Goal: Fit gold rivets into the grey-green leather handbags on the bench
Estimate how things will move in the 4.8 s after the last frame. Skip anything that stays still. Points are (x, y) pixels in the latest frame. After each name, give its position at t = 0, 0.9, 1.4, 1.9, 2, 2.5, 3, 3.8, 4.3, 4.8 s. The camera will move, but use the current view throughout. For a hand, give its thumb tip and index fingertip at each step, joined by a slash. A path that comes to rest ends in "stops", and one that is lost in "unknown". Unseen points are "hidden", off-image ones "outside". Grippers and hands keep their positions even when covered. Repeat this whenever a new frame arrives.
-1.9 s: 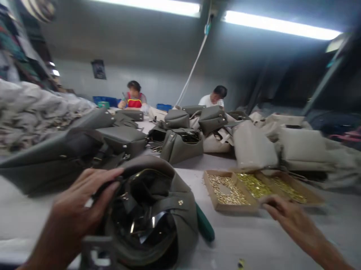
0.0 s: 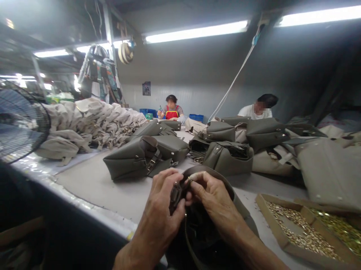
grey-green leather handbag: (209, 225) (219, 223) (212, 211) (202, 204) (198, 201) (194, 205) (199, 213) (202, 221) (202, 226) (182, 215)
left hand: (178, 197)/(183, 181) (164, 204)/(164, 187) (164, 185)/(168, 177) (162, 181)/(166, 177) (159, 181)/(164, 176) (154, 187)/(159, 183) (156, 190)/(159, 185) (157, 194)/(158, 186) (168, 190)/(163, 183) (175, 157)/(173, 151)
right hand: (188, 180)/(188, 183) (186, 175)/(186, 178) (184, 177)/(184, 179) (178, 191)/(174, 194) (175, 191)/(171, 194) (166, 195)/(161, 197) (164, 196)/(165, 200) (162, 196)/(170, 195) (180, 196)/(183, 195) (249, 175)/(255, 163)

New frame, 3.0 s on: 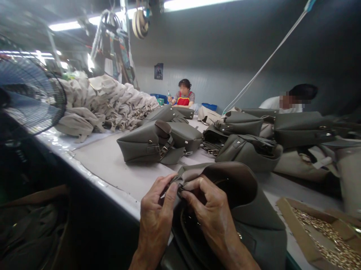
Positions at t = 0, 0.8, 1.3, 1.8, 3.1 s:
grey-green leather handbag: (228, 218) (229, 226) (226, 230) (205, 215) (196, 231)
left hand: (175, 183)/(178, 176) (178, 187)/(177, 178) (189, 184)/(180, 174) (201, 148)/(196, 141) (229, 196)/(208, 199)
right hand: (185, 190)/(186, 195) (181, 189)/(190, 190) (202, 192)/(207, 193) (346, 193)/(360, 175) (225, 226)/(220, 194)

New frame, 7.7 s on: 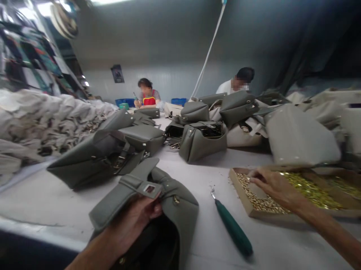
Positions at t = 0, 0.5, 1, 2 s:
grey-green leather handbag: (152, 221) (147, 217) (140, 220) (145, 223)
left hand: (163, 190)/(154, 194) (161, 187)/(156, 195) (155, 184)/(156, 188) (157, 182)/(157, 181)
right hand: (250, 177)/(250, 180) (174, 181)/(172, 184) (173, 181)/(167, 185) (159, 179)/(164, 179)

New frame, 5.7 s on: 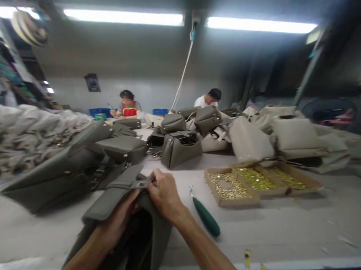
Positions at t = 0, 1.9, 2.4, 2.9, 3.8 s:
grey-green leather handbag: (127, 221) (142, 230) (189, 132) (186, 111) (186, 111)
right hand: (143, 183)/(148, 185) (163, 213)/(174, 229) (202, 72)/(197, 80) (163, 114)/(163, 118) (132, 135)/(136, 139)

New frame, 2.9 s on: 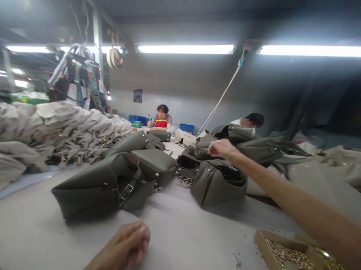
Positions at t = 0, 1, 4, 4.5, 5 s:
grey-green zippered inner pouch: hidden hidden hidden (150, 203) (186, 151)
right hand: (209, 140)/(208, 145) (166, 153)/(169, 158) unknown

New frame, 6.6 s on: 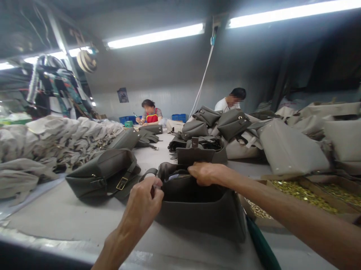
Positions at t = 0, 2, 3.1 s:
grey-green leather handbag: (200, 201) (192, 203) (192, 203)
grey-green zippered inner pouch: (179, 182) (182, 199) hidden
right hand: (192, 182)/(190, 178) (302, 200)/(296, 200) outside

